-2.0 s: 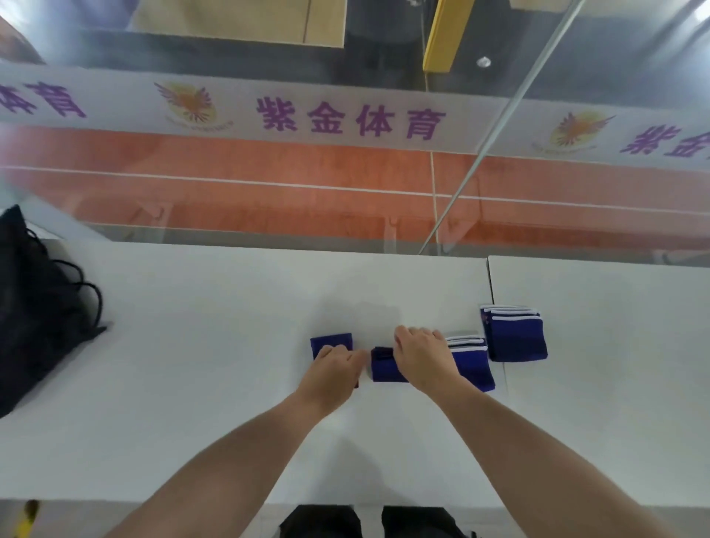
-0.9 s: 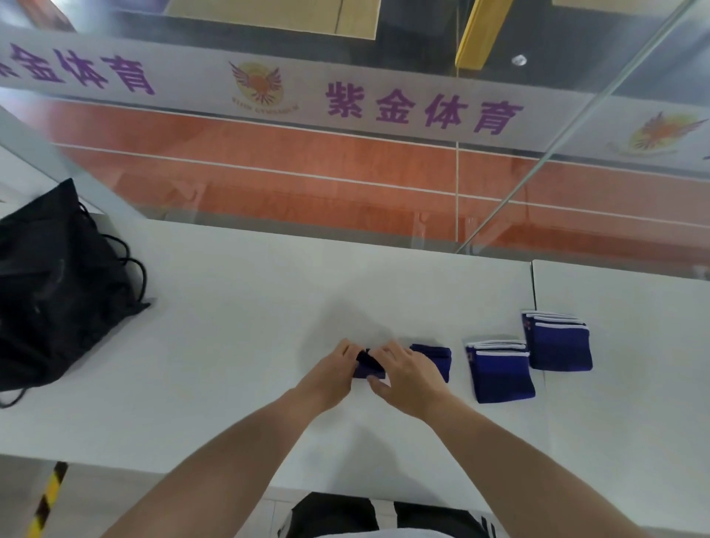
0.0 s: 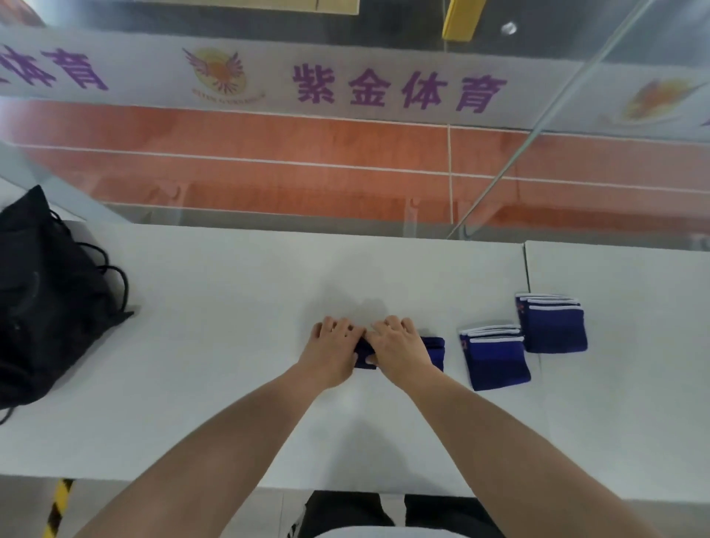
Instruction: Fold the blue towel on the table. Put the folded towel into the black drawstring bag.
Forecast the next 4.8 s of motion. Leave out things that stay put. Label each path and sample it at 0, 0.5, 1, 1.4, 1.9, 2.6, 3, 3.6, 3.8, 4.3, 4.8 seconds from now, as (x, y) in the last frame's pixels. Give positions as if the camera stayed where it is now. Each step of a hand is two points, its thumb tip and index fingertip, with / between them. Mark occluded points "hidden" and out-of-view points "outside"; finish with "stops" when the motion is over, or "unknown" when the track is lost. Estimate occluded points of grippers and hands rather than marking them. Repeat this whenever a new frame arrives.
blue towel with white edging: (496, 357) (484, 357) (478, 363) (490, 372) (545, 314) (539, 325) (541, 363) (530, 396) (453, 424) (162, 444) (11, 398)
blue towel with white edging: (552, 324) (552, 324) (552, 324) (552, 324) (552, 324) (557, 331) (554, 368) (543, 413) (462, 443) (161, 460) (14, 408)
left hand: (354, 351)/(358, 334) (460, 340)/(469, 334) (500, 357)/(484, 333) (506, 363)/(496, 341) (558, 314)/(526, 296) (554, 311)/(537, 288) (555, 361)/(538, 342) (552, 406)/(534, 376) (468, 438)/(451, 409) (110, 479)/(115, 457) outside
right hand: (368, 349)/(372, 338) (522, 357)/(523, 355) (573, 375)/(562, 373) (540, 361)/(543, 384) (587, 317)/(574, 313) (590, 322)/(590, 326) (573, 355)/(564, 362) (576, 413)/(560, 399) (489, 445)/(483, 421) (156, 456)/(165, 430) outside

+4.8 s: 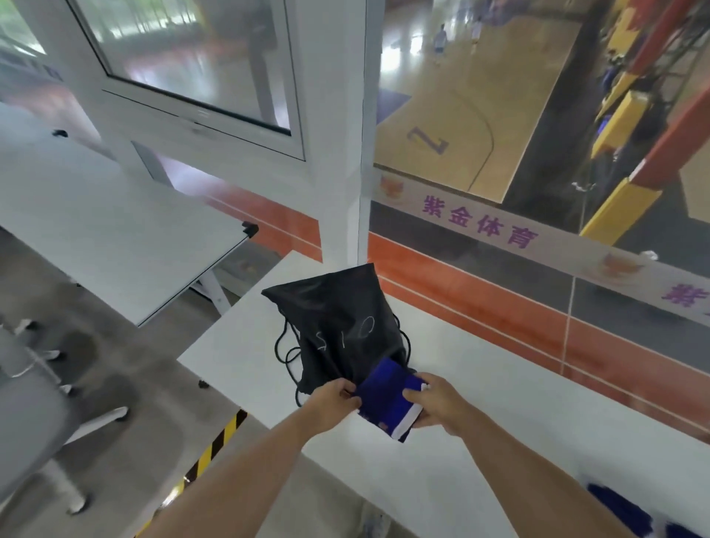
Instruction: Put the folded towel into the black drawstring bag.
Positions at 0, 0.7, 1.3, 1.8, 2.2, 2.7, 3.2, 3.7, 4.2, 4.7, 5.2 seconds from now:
blue towel with white edging: (389, 398) (445, 403) (442, 392) stops
blue towel with white edging: (390, 406) (443, 406) (436, 397) stops
black drawstring bag: (338, 327) (337, 335) (346, 319) (346, 301) (342, 330) (327, 363) (327, 370) (337, 376) stops
left hand: (360, 400)/(357, 392) (324, 407)/(329, 396) (344, 295)/(344, 299) (310, 221)/(312, 227) (285, 262)/(302, 238) (320, 333)/(327, 293) (332, 326)/(341, 313) (329, 329)/(342, 327) (323, 365)/(344, 347) (331, 357)/(331, 334) (326, 306)/(324, 307)
right hand: (404, 394)/(404, 383) (455, 406)/(464, 408) (382, 336)/(391, 351) (404, 278)/(396, 280) (387, 273)/(392, 256) (363, 323)/(351, 309) (334, 342)/(335, 336) (352, 386)/(350, 390) (347, 371)/(352, 360) (347, 372)/(350, 370) (351, 408)/(349, 406)

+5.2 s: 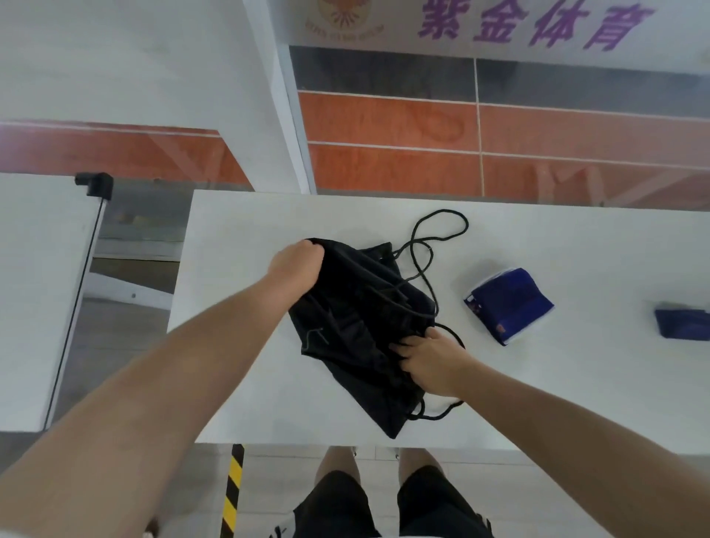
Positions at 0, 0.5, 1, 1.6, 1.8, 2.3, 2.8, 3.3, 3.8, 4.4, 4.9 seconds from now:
blue towel with white edging: (509, 304) (509, 304) (509, 304) (509, 304) (509, 304) (509, 304) (520, 305) (512, 290) (356, 292) (355, 329) (372, 321)
blue towel with white edging: (506, 311) (506, 311) (506, 311) (506, 311) (506, 311) (514, 311) (522, 312) (521, 299) (364, 298) hidden hidden
black drawstring bag: (361, 327) (361, 336) (357, 330) (359, 319) (361, 325) (363, 336) (354, 317) (354, 317) (364, 347) (360, 337) (359, 329)
left hand: (307, 263)/(306, 266) (328, 362)/(343, 297) (321, 359)/(317, 321) (327, 323)/(336, 269) (341, 315)/(338, 283) (389, 306)/(382, 300) (505, 312)/(487, 281) (493, 298)/(476, 276) (287, 303)/(293, 292) (338, 349)/(334, 315) (364, 348)/(398, 317)
right hand: (414, 376)/(405, 370) (414, 336)/(375, 298) (409, 329)/(392, 297) (391, 383)/(383, 375) (378, 358)/(383, 356) (426, 310)/(421, 303) (526, 310)/(534, 320) (528, 290)/(533, 279) (369, 290)/(370, 279) (373, 330)/(373, 293) (409, 363)/(397, 313)

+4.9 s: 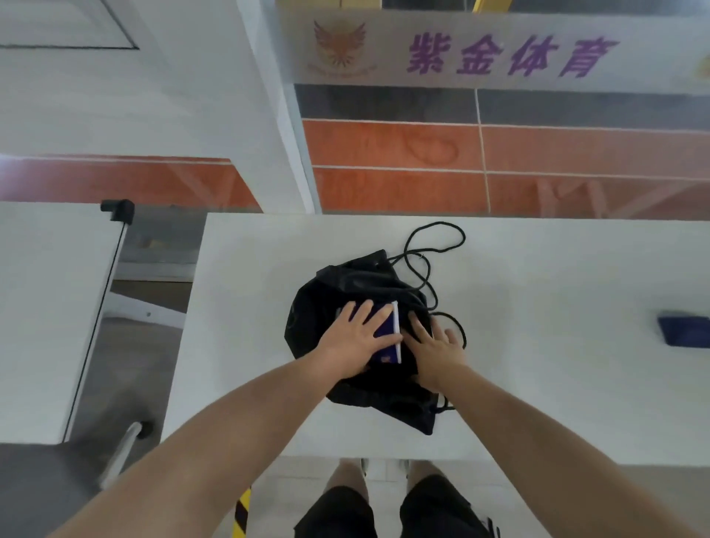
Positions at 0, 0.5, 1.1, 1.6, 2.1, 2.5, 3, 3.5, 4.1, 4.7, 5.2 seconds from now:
small folded blue towel: (686, 332) (686, 332) (686, 332) (672, 332) (655, 343) (617, 317) (545, 302) (461, 316) (382, 333) (389, 337) (389, 330)
small folded blue towel: outside outside outside outside outside (690, 334) (577, 318) (485, 324) (399, 327) (405, 335) (406, 327)
blue towel with white edging: (375, 333) (350, 335) (344, 334) stops
left hand: (368, 359)/(400, 328) (361, 363)/(372, 340) (487, 297)/(494, 303) outside/(685, 317) (689, 345)/(670, 324) (646, 321)/(628, 309) (561, 311)/(578, 294) (449, 343)/(471, 301) (318, 314)/(321, 292) (311, 295)/(308, 303) (299, 274)/(300, 288)
right hand: (412, 374)/(399, 324) (434, 337)/(399, 313) (591, 315)/(593, 321) outside outside outside/(709, 339) (581, 308)/(564, 317) (485, 323)/(471, 322) (393, 338)/(403, 319) (427, 343)/(439, 319) (441, 310)/(434, 321)

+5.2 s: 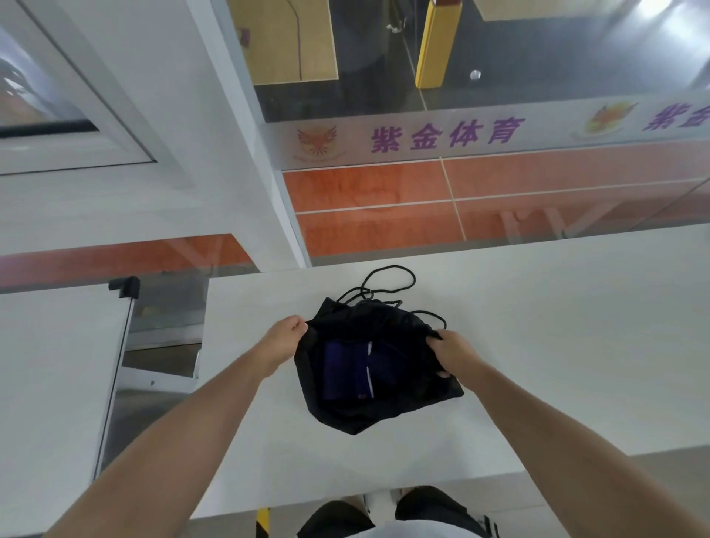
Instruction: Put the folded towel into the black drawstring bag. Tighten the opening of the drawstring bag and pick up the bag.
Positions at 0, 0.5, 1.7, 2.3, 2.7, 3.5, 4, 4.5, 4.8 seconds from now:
blue towel with white edging: (347, 369) (350, 368) (354, 353) hidden hidden hidden hidden hidden hidden
black drawstring bag: (372, 366) (369, 363) (369, 355) (368, 338) (369, 335) (378, 338) stops
left hand: (303, 325)/(305, 337) (350, 344)/(342, 327) (283, 330)/(290, 317) (267, 314)/(271, 319) (278, 297)/(278, 317) (235, 316)/(251, 283) (240, 300)/(241, 318) (286, 351)/(293, 342) (317, 342)/(318, 343)
right hand: (430, 339)/(426, 350) (414, 329)/(412, 344) (443, 314)/(442, 326) (455, 304)/(461, 311) (469, 302)/(490, 300) (499, 296)/(512, 317) (516, 280)/(533, 300) (463, 328)/(470, 336) (453, 328)/(464, 337)

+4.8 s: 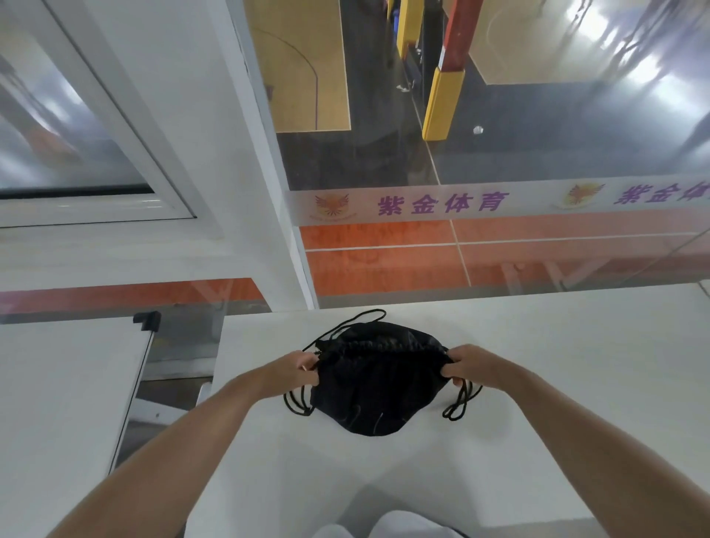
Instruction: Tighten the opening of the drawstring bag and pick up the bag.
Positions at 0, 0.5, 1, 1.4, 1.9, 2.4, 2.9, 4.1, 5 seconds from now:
black drawstring bag: (377, 378) (377, 377) (379, 377) (379, 375) (376, 379) (384, 371) (391, 383) outside hidden
left hand: (322, 381)/(323, 383) (308, 352)/(310, 362) (315, 357)/(317, 367) (291, 331)/(270, 350) (329, 359)/(324, 380) (324, 345)/(299, 361) (384, 431)/(387, 366) outside unknown
right hand: (447, 374)/(457, 383) (440, 345)/(458, 364) (437, 347)/(457, 367) (455, 338)/(485, 358) (427, 361)/(435, 390) (435, 345)/(468, 355) (396, 423)/(396, 367) outside unknown

